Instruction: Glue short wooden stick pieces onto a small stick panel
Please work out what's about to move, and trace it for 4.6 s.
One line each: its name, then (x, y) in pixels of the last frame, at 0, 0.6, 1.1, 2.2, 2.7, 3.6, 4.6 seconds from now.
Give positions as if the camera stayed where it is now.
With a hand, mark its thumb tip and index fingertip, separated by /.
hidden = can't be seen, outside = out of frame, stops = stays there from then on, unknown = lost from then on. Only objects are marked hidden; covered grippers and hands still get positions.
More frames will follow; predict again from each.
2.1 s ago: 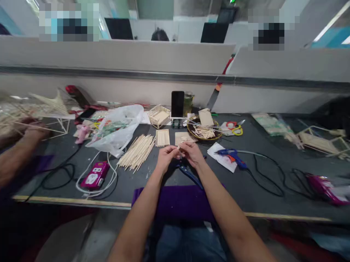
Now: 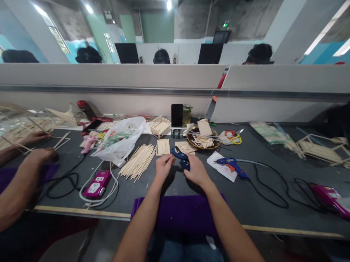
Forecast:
blue-handled cutter: (183, 159) (183, 160) (184, 160) (180, 163) (184, 177) stops
short wooden stick pieces: (171, 156) (172, 157) (173, 157) (157, 153) (162, 155) (171, 153) (173, 156)
left hand: (174, 157)/(177, 162) (173, 158)/(177, 157) (173, 157)/(177, 158) (158, 151)/(158, 152) (165, 152)/(165, 153) (171, 154)/(171, 154) (175, 156)/(175, 157)
right hand: (186, 169)/(184, 154) (186, 169)/(182, 156) (184, 167)/(181, 161) (182, 171)/(182, 164) (183, 158)/(183, 158) (190, 142)/(189, 142) (206, 145)/(209, 145)

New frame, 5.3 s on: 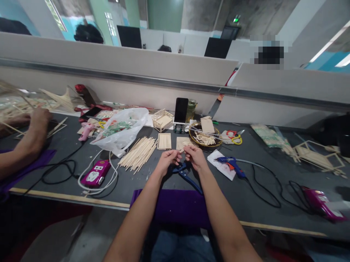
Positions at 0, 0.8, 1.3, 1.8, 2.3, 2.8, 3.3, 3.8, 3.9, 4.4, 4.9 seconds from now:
short wooden stick pieces: (182, 151) (181, 151) (179, 150) (178, 152) (179, 153) (179, 152) (181, 151) (171, 151) (169, 151) (174, 149) (175, 141)
left hand: (179, 151)/(182, 154) (180, 152)/(180, 154) (180, 152)/(180, 152) (176, 154)/(180, 152) (175, 156)/(184, 154) (178, 153)/(180, 154) (182, 152)/(181, 156) (173, 148)/(174, 153) (171, 147)/(172, 153) (175, 146)/(175, 146) (177, 140)/(176, 138)
right hand: (184, 147)/(186, 150) (182, 148)/(183, 150) (180, 149)/(178, 149) (179, 154)/(176, 155) (178, 155)/(178, 157) (181, 150)/(181, 154) (182, 149)/(181, 151) (201, 142)/(199, 143) (199, 143)/(198, 144) (181, 146)/(181, 150) (189, 139)/(187, 141)

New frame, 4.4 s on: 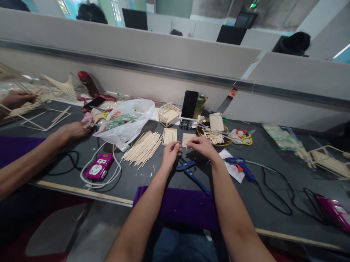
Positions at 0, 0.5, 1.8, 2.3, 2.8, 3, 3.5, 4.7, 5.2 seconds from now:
short wooden stick pieces: (179, 146) (181, 138) (184, 138) (185, 136) (187, 135) stops
left hand: (181, 143)/(181, 142) (183, 136)/(181, 134) (186, 136)/(183, 135) (188, 136)/(185, 135) (189, 134)/(188, 139) stops
right hand: (187, 143)/(187, 147) (195, 136)/(193, 138) (184, 134)/(184, 136) (185, 132)/(186, 134) (187, 130)/(187, 131) (188, 130)/(185, 128) (188, 130)/(186, 130) (189, 127)/(189, 128) (187, 127)/(189, 129)

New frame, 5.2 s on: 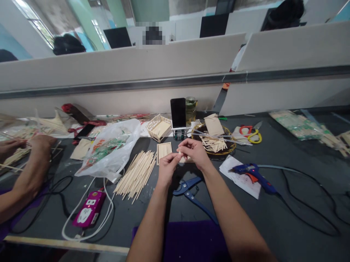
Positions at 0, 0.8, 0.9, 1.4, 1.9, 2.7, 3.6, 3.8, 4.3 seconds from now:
short wooden stick pieces: (181, 154) (183, 155) (183, 155) (178, 156) (180, 157) (177, 159) (182, 157) (181, 156) (180, 154)
left hand: (182, 154)/(184, 157) (184, 157)/(184, 159) (184, 157)/(184, 159) (179, 155)/(180, 157) (182, 156)/(183, 158) (166, 150)/(180, 150) (183, 156)/(184, 160) stops
right hand: (178, 147)/(180, 147) (183, 142)/(184, 148) (184, 140)/(186, 147) (190, 139)/(192, 142) (215, 148)/(211, 144) (185, 150)/(187, 152) (179, 151)/(181, 152) (182, 144)/(181, 148) (179, 148)/(178, 149)

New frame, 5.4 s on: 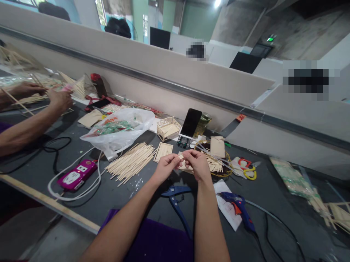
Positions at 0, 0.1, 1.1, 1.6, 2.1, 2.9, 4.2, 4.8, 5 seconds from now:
right hand: (183, 152)/(183, 155) (183, 153)/(183, 155) (183, 149)/(180, 150) (177, 151)/(175, 152) (179, 152)/(176, 152) (177, 151)/(175, 156) (184, 150)/(183, 154) stops

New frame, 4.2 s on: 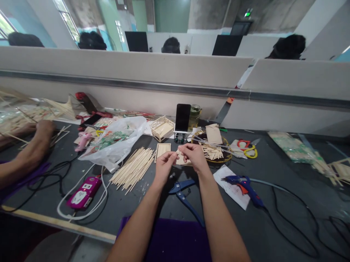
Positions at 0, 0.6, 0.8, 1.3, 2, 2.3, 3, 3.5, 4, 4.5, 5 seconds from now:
framed wooden stick panel: (162, 151) (162, 151) (162, 151) (162, 151) (162, 151) (162, 151) (167, 152) (175, 155) (179, 153) stops
short wooden stick pieces: (178, 152) (178, 152) (179, 151) (193, 151) hidden hidden hidden hidden hidden hidden hidden
left hand: (176, 154)/(178, 156) (175, 154)/(177, 156) (173, 154)/(175, 156) (158, 150)/(156, 149) (149, 150)/(144, 149) (156, 149)/(152, 148) (170, 161)/(171, 162) (161, 148)/(161, 147) (167, 151)/(169, 149) (168, 152)/(167, 146) (166, 151)/(165, 146)
right hand: (178, 146)/(179, 150) (177, 147)/(178, 151) (179, 146)/(179, 150) (193, 149)/(193, 153) (187, 156)/(188, 158) (186, 157)/(186, 158) (178, 154)/(178, 156) (184, 149)/(182, 148) (194, 144)/(190, 145) (194, 150)/(191, 145) (194, 148)/(191, 143)

